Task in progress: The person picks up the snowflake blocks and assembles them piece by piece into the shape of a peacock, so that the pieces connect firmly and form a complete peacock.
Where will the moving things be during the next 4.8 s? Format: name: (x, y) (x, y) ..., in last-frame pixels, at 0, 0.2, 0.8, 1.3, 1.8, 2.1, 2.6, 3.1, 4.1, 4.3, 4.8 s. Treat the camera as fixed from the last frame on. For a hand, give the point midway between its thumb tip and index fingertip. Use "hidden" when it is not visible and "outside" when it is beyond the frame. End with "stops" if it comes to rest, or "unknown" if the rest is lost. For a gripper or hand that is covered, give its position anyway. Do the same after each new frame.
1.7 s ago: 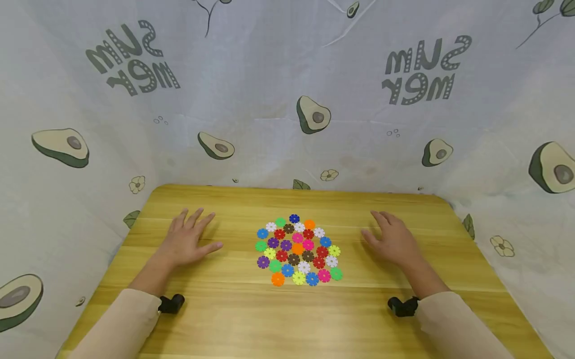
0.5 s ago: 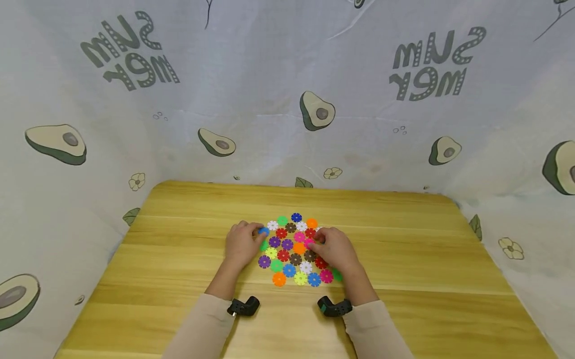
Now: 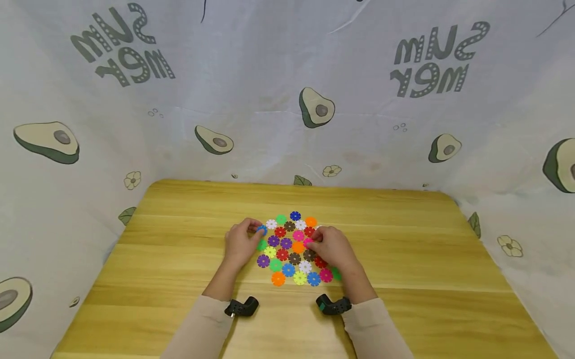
light blue snowflake block: (262, 229) (268, 227) (281, 233) (286, 237) stops
pink snowflake block: (308, 242) (308, 242) (309, 243) (300, 232) (298, 232) (297, 234) (296, 233) (293, 231) (288, 228) stops
white snowflake block: hidden hidden hidden hidden hidden hidden hidden (321, 228) (297, 232) stops
left hand: (273, 229) (277, 227) (289, 235) stops
right hand: (320, 246) (319, 245) (317, 245) (307, 235) (306, 237) (305, 237) (306, 233) (333, 230) (308, 236) stops

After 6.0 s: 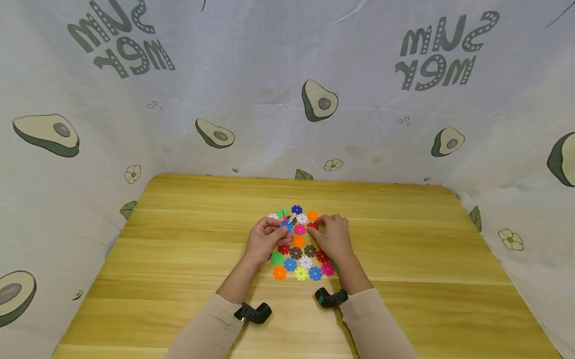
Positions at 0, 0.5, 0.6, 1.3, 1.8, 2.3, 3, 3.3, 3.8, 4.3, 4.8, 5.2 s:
red snowflake block: (313, 225) (304, 223) (301, 223) (299, 229) hidden hidden hidden hidden hidden hidden (291, 218) (288, 215)
left hand: (295, 228) (294, 228) (295, 228) (294, 230) (290, 226) (292, 228) (290, 227) (290, 227) (290, 229) (293, 230) (286, 220) (289, 223)
right hand: (323, 227) (315, 225) (312, 226) (306, 230) (309, 229) (311, 230) (310, 228) (306, 227) (305, 229) (306, 227) (322, 218) (321, 220)

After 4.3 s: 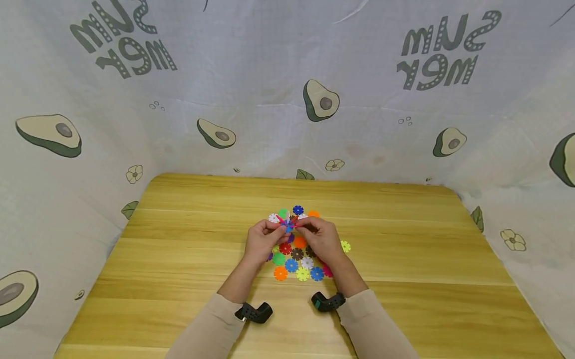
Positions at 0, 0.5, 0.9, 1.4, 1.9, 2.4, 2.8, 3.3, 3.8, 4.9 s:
pink snowflake block: (297, 226) (296, 224) (295, 222) (292, 216) (293, 217) (293, 217) (295, 216) (293, 215) (293, 215) (303, 226)
orange snowflake block: (314, 214) (313, 216) (313, 218) (301, 220) (298, 223) (298, 224) (299, 225) (296, 222) (296, 223) (303, 233)
orange snowflake block: (300, 241) (300, 241) (300, 241) (300, 241) (300, 241) (300, 241) (300, 241) (300, 241) (303, 236) (305, 213)
left hand: (294, 230) (287, 220) (290, 223) (289, 223) (292, 224) (293, 225) (295, 225) (294, 222) (293, 220) (302, 230)
right hand: (307, 227) (324, 218) (323, 220) (312, 223) (308, 225) (307, 226) (308, 225) (310, 228) (308, 241) (318, 211)

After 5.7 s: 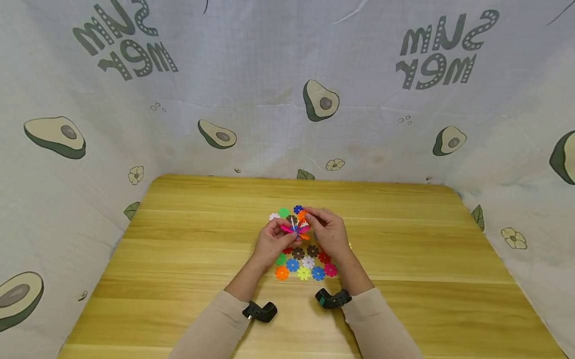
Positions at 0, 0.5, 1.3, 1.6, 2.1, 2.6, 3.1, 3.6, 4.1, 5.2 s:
light blue snowflake block: (296, 231) (296, 231) (290, 222) (290, 222) (292, 224) (292, 224) (292, 224) (291, 224) (286, 220) (284, 220)
pink snowflake block: (286, 228) (286, 228) (279, 223) (280, 224) (281, 227) (282, 227) (282, 227) (280, 226) (275, 225) (274, 226)
white snowflake block: (293, 223) (293, 223) (282, 216) (281, 218) (284, 220) (285, 220) (286, 220) (283, 219) (278, 218) (276, 218)
pink snowflake block: (305, 229) (305, 228) (297, 217) (297, 217) (298, 220) (298, 221) (299, 221) (297, 222) (291, 216) (290, 215)
orange snowflake block: (305, 236) (305, 236) (301, 225) (300, 224) (301, 226) (303, 227) (303, 227) (301, 228) (296, 219) (294, 219)
orange snowflake block: (302, 215) (302, 216) (293, 206) (292, 206) (294, 209) (294, 210) (296, 210) (293, 209) (282, 205) (280, 206)
light blue snowflake block: hidden hidden (320, 233) (317, 232) (313, 214) (308, 213) (307, 214) (302, 213) (296, 207) (294, 207)
left hand: (304, 232) (305, 232) (298, 225) (297, 221) (300, 225) (301, 225) (301, 225) (299, 224) (294, 221) (293, 220)
right hand: (315, 213) (317, 212) (330, 235) (327, 233) (326, 215) (323, 213) (321, 214) (318, 214) (310, 226) (318, 214)

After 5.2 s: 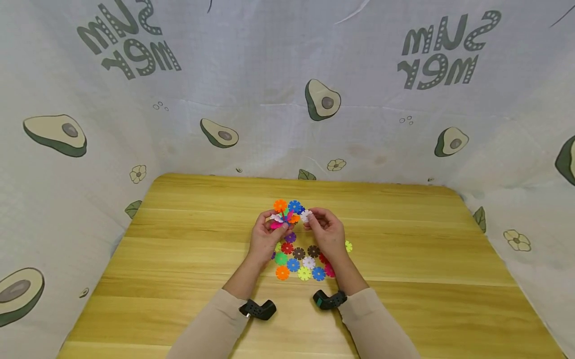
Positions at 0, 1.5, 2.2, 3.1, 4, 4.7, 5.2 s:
light blue snowflake block: (285, 219) (277, 211) (272, 215) (280, 226) (280, 225) (262, 216) (264, 216)
pink snowflake block: (275, 225) (268, 215) (265, 212) (285, 220) (283, 218) (264, 207) (268, 207)
white snowflake block: (277, 217) (270, 208) (272, 208) (292, 221) (291, 220) (272, 209) (276, 211)
orange snowflake block: (280, 205) (277, 197) (284, 202) (302, 229) (299, 229) (282, 215) (285, 219)
light blue snowflake block: (295, 206) (289, 200) (291, 213) (297, 240) (294, 239) (278, 228) (278, 231)
white snowflake block: (305, 216) (293, 213) (287, 227) (284, 244) (283, 244) (268, 235) (268, 235)
purple snowflake block: (290, 237) (292, 234) (302, 225) (301, 213) (297, 215) (276, 203) (281, 205)
left hand: (293, 220) (285, 211) (286, 213) (304, 223) (303, 222) (283, 210) (282, 209)
right hand: (319, 214) (300, 233) (308, 226) (314, 212) (310, 216) (297, 239) (298, 248)

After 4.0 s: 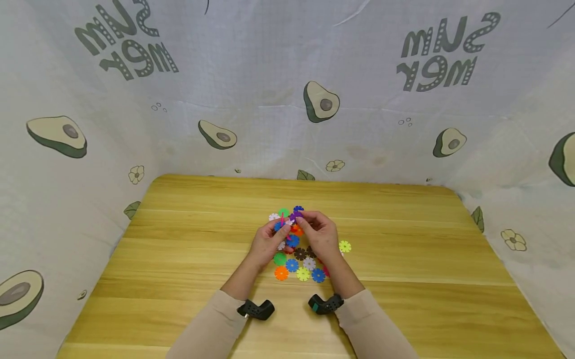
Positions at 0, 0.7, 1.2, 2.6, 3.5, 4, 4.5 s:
light blue snowflake block: (279, 226) (261, 217) (263, 218) (282, 231) (281, 231) (267, 224) (252, 218)
pink snowflake block: (282, 219) (262, 208) (267, 209) (291, 226) (291, 225) hidden hidden
white snowflake block: (289, 221) (270, 210) (274, 213) (296, 233) (296, 233) hidden hidden
orange snowflake block: (297, 230) (280, 216) (283, 220) (296, 243) (296, 243) (279, 219) (270, 206)
light blue snowflake block: (293, 240) (277, 229) (277, 233) (285, 249) (284, 249) (274, 232) (274, 219)
white snowflake block: (281, 245) (267, 236) (267, 237) hidden hidden (264, 237) (268, 232)
purple snowflake block: (296, 216) (275, 204) (280, 207) (304, 232) (301, 232) (275, 206) (258, 200)
red snowflake block: (288, 248) (288, 248) (290, 246) (298, 219) (297, 219) (261, 200) (245, 204)
left hand: (301, 223) (282, 211) (281, 211) (304, 229) (302, 227) (273, 211) (270, 208)
right hand: (309, 217) (296, 240) (297, 250) (311, 217) (310, 216) (302, 229) (277, 255)

